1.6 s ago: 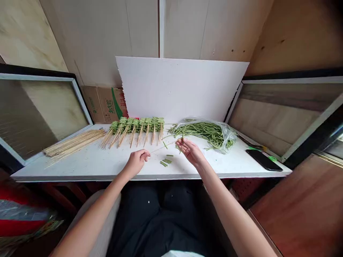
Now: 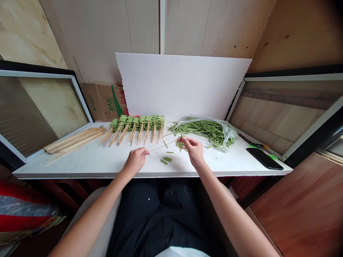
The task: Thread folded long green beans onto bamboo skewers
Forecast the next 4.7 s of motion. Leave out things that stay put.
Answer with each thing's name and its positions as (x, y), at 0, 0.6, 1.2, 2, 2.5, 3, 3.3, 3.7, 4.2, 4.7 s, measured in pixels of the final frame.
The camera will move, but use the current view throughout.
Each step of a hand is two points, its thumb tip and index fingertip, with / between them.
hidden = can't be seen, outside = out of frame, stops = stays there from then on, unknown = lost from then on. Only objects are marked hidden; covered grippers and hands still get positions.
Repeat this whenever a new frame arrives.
short green bean piece: (181, 139) (180, 138) (182, 137) (181, 137) (179, 138) (177, 138) (175, 138) (172, 140) (167, 145) (166, 142)
right hand: (183, 137)/(180, 139) (182, 137)/(180, 138) (184, 136)/(182, 137) (183, 136)/(181, 137) (180, 138)/(178, 139) (178, 138)/(177, 140) (177, 139)/(176, 140) (173, 142)/(172, 143) (168, 146)/(168, 150) (171, 145)/(168, 143)

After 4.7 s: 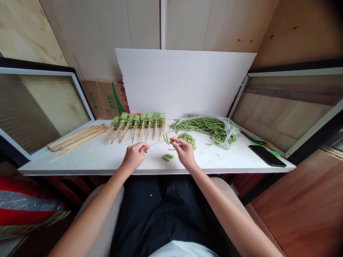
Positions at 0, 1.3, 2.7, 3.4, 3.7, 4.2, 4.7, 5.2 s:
short green bean piece: (171, 149) (184, 135) stops
left hand: (144, 147)/(149, 149) (145, 146)/(147, 146) (144, 147)/(147, 147) (144, 146)/(148, 149) (143, 147)/(148, 149) (145, 146)/(148, 148) (143, 147)/(147, 150) (138, 151)/(147, 149)
right hand: (173, 142)/(170, 140) (185, 133)/(182, 134) (184, 134)/(181, 135) stops

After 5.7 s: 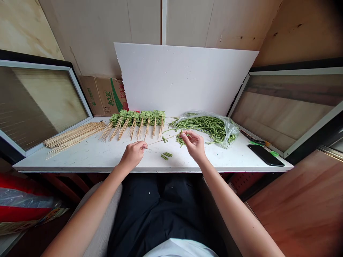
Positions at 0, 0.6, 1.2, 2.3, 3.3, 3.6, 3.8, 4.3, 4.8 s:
short green bean piece: (181, 133) (176, 136) (179, 139) (171, 143) (171, 140) (166, 136) stops
short green bean piece: (169, 153) (169, 153) (169, 153) (169, 153) (169, 153) (169, 153) (168, 152) (170, 150) (181, 138)
right hand: (182, 135)/(180, 134) (177, 136)/(177, 137) (179, 136)/(178, 138) (169, 143)/(171, 149) (167, 144)/(170, 148) (170, 144)/(168, 143) (168, 151)/(169, 151) (170, 149)/(169, 148) (182, 137)/(182, 137)

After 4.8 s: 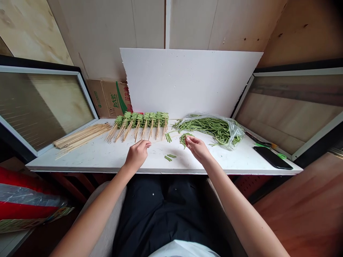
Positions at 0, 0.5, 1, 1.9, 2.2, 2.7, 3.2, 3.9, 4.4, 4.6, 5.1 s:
bamboo skewer with green bean pieces: (163, 140) (165, 140) (165, 141) (164, 142) (163, 141) (163, 141) (163, 141) (165, 143) (169, 141) (171, 142) (167, 143)
short green bean piece: (168, 138) (170, 139) (170, 139) (169, 140) (168, 140) (168, 139) (167, 139) (168, 142) (174, 139) (176, 140) (171, 142)
short green bean piece: (170, 137) (172, 139) (171, 139) (171, 140) (169, 140) (170, 139) (169, 139) (169, 141) (176, 138) (177, 139) (173, 142)
short green bean piece: (185, 139) (186, 137) (185, 137) (184, 139) (183, 138) (185, 137) (184, 136) (183, 137) (189, 133) (190, 133) (180, 137)
left hand: (144, 146)/(151, 145) (147, 146)/(152, 146) (145, 146)/(151, 147) (142, 148)/(150, 148) (141, 147)/(149, 146) (142, 147)/(149, 146) (141, 148)/(149, 147) (145, 148)/(150, 150) (152, 146)/(156, 147) (156, 149)/(157, 149) (148, 149)/(154, 151)

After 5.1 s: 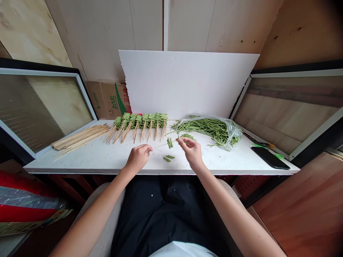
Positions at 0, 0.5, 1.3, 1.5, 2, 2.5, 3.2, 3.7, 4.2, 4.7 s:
short green bean piece: (178, 138) (174, 143) (171, 142) stops
short green bean piece: (171, 157) (171, 157) (171, 157) (171, 157) (171, 156) (182, 143) (185, 138) stops
right hand: (178, 140)/(178, 140) (174, 143)/(173, 145) (171, 146)/(172, 144) (172, 145)/(171, 143) (169, 155)/(170, 157) (181, 141)/(181, 142) (187, 137)/(187, 136) (186, 137)/(184, 138) stops

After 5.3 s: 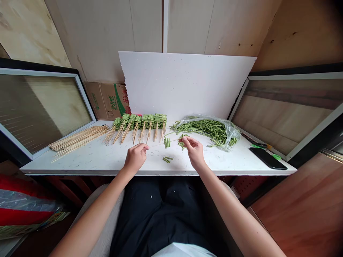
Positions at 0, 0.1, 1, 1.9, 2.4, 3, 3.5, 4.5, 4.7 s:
short green bean piece: (183, 138) (182, 139) (183, 140) (185, 135) (180, 137) (176, 140) (172, 143) (172, 139) (167, 137)
left hand: (142, 150)/(148, 150) (142, 150)/(149, 150) (140, 152)/(149, 151) (145, 147)/(149, 148) (139, 151)/(147, 150) (144, 153)/(150, 154) (147, 154)/(152, 156) (150, 149)/(152, 155) (148, 147)/(149, 150)
right hand: (184, 138)/(181, 139) (184, 138)/(181, 139) (184, 138)/(180, 141) (186, 135)/(183, 136) (181, 139)/(179, 139) (178, 142)/(176, 142) (174, 144)/(172, 145) (179, 140)/(174, 136) (170, 150)/(169, 150)

